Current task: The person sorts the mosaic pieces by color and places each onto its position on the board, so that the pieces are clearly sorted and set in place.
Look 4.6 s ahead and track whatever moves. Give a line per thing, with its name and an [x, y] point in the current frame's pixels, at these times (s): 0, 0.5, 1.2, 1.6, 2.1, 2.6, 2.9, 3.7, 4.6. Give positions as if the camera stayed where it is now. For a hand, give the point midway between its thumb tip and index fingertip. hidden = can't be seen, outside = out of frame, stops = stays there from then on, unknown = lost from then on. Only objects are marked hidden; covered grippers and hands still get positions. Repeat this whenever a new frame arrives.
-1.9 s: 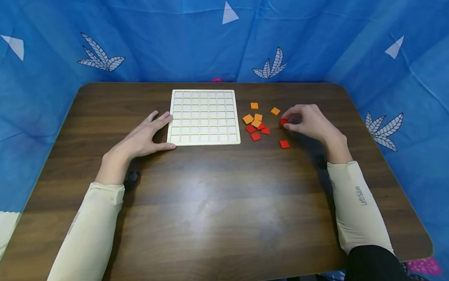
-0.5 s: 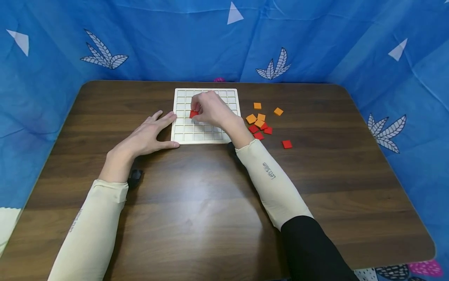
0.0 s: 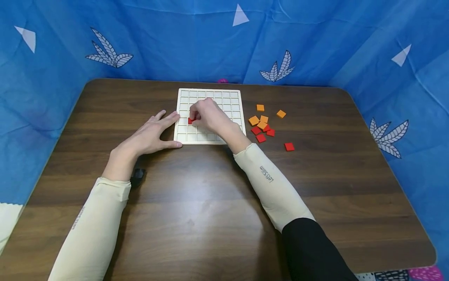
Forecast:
red square tile: [271, 133] [271, 133] hidden hidden hidden [274, 131] [272, 126] [223, 116] [201, 121]
right hand: [191, 121] [190, 125] [226, 114] [256, 119] [271, 131] [274, 132] [272, 127] [221, 117] [200, 122]

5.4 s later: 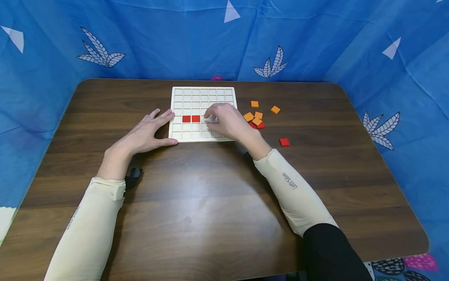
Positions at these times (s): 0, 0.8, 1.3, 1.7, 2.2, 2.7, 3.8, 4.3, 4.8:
red square tile: [261, 126] [262, 124] [262, 123] [262, 126] [272, 127] [277, 124] [214, 113] [206, 118] [204, 118]
orange square tile: [257, 121] [257, 121] [257, 121] [257, 122] [271, 123] stops
right hand: [205, 121] [259, 122] [261, 122] [261, 124] [275, 125] [278, 122] [214, 115] [205, 118] [205, 119]

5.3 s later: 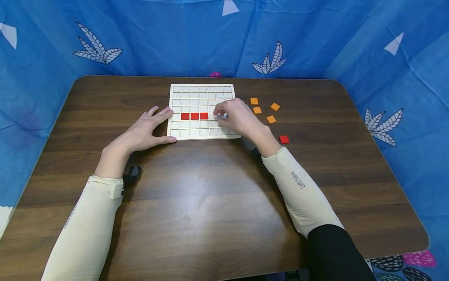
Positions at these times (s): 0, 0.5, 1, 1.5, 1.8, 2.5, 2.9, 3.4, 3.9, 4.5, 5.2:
red square tile: [250, 124] [250, 124] [249, 124] [250, 122] [246, 119] [220, 109] [216, 114] stops
right hand: [215, 118] [244, 118] [250, 125] [249, 123] [245, 120] [218, 111] [214, 114] [211, 117] [215, 118] [242, 121] [258, 131]

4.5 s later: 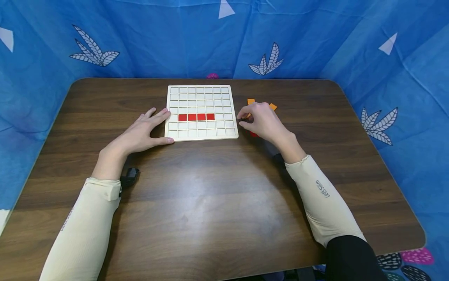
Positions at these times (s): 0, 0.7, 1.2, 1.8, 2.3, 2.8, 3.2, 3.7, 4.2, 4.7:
red square tile: [253, 134] [255, 133] [252, 130] [235, 116] [221, 115] stops
right hand: [239, 121] [255, 131] [252, 131] [234, 117] [219, 115] [218, 117] [217, 120] [231, 119] [261, 126] [278, 134]

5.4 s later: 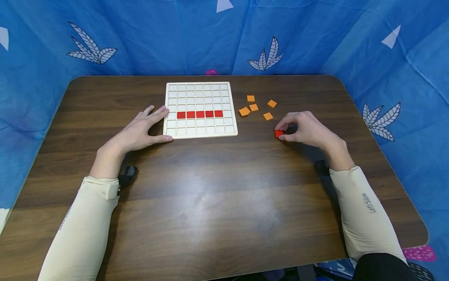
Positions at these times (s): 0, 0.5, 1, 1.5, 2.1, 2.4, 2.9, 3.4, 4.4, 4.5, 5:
red square tile: [279, 133] [265, 119] [253, 111] [235, 110] [227, 112] stops
right hand: [279, 134] [265, 119] [252, 110] [232, 109] [225, 113] [225, 114] [228, 114] [227, 114] [249, 107] [253, 108] [253, 111]

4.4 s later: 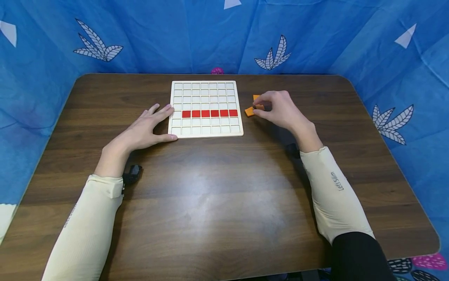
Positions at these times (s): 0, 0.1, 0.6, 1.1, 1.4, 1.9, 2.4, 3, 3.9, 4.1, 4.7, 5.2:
orange square tile: [250, 112] [250, 112] [250, 112] [249, 111] [249, 112] [236, 112] [206, 114] [188, 119] hidden hidden [186, 122] [186, 122]
right hand: [255, 107] [259, 108] [258, 111] [247, 111] [247, 112] [234, 112] [203, 115] [183, 120] [184, 128] [181, 129] [195, 118] [232, 106]

